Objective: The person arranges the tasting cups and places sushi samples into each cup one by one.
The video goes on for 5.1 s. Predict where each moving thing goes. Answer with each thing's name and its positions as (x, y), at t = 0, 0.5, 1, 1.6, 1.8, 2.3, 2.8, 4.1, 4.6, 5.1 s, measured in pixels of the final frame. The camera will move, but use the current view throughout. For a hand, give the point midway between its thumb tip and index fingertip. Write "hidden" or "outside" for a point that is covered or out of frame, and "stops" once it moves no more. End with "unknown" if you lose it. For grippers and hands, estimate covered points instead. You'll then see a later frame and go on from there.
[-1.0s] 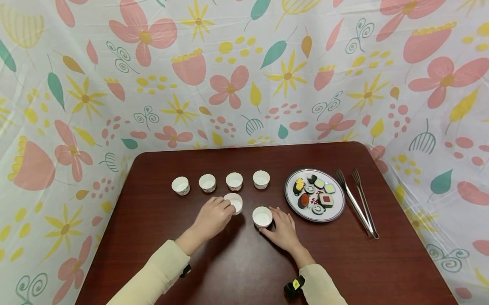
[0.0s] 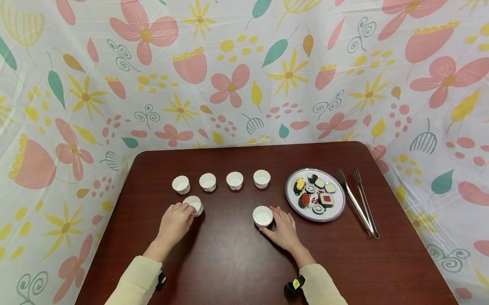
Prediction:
white paper cup: (193, 206) (180, 210) (175, 212) stops
left hand: (200, 213) (188, 218) (184, 220) (187, 215) (191, 211) (207, 208) (230, 208) (272, 224) stops

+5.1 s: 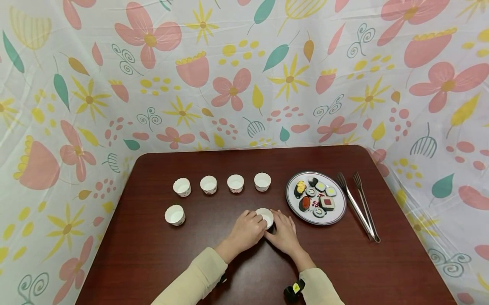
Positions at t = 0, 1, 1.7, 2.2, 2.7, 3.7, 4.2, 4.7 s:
white paper cup: (264, 218) (253, 206) (227, 208) (212, 211) (207, 212) stops
left hand: (271, 227) (260, 215) (234, 215) (220, 219) (215, 220) (228, 214) (253, 217) (270, 224)

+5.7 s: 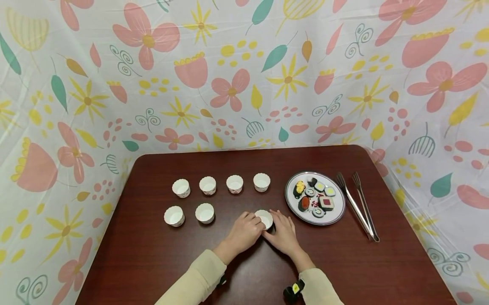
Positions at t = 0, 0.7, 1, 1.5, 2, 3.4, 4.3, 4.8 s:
white paper cup: (264, 220) (263, 217) (262, 212) (246, 207) (238, 208) stops
white paper cup: hidden hidden (264, 223) (264, 223) (263, 221) (265, 212) stops
left hand: (270, 229) (270, 226) (268, 221) (253, 214) (245, 215) (244, 217) (239, 216) (230, 213)
right hand: (273, 222) (273, 222) (272, 222) (272, 222) (272, 223) (274, 213) (274, 212) (279, 215)

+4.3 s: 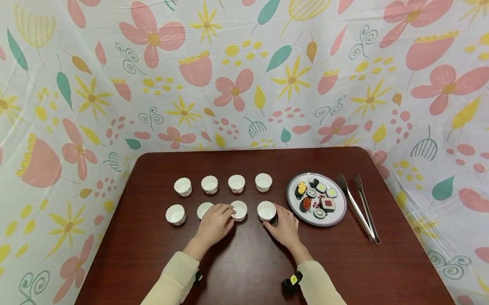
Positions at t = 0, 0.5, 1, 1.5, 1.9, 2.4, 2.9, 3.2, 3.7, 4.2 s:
left hand: (241, 215) (232, 213) (220, 207) (208, 201) (200, 194) (192, 188) stops
right hand: (275, 212) (280, 215) (287, 218) (299, 221) (312, 219) (331, 214) (350, 210) (358, 208) (369, 209) (372, 210)

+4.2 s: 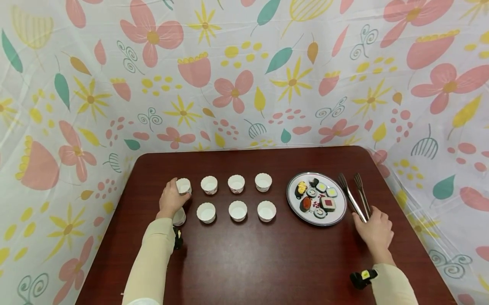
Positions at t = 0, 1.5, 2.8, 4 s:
right hand: (372, 210) (376, 214) (384, 214) (378, 217)

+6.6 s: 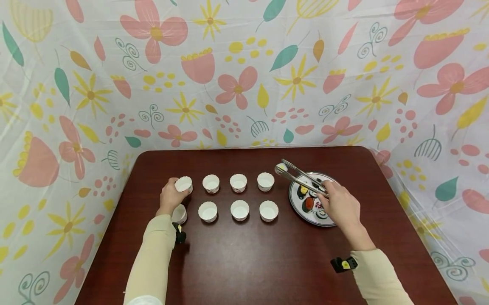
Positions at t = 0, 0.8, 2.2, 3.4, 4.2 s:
metal tongs: (305, 179) (258, 175) (210, 180) (202, 183) (207, 184)
sushi roll with pale yellow-green top: (281, 169) (237, 169) (190, 178) (183, 182) (185, 185)
right hand: (327, 190) (283, 184) (232, 184) (223, 187) (230, 189)

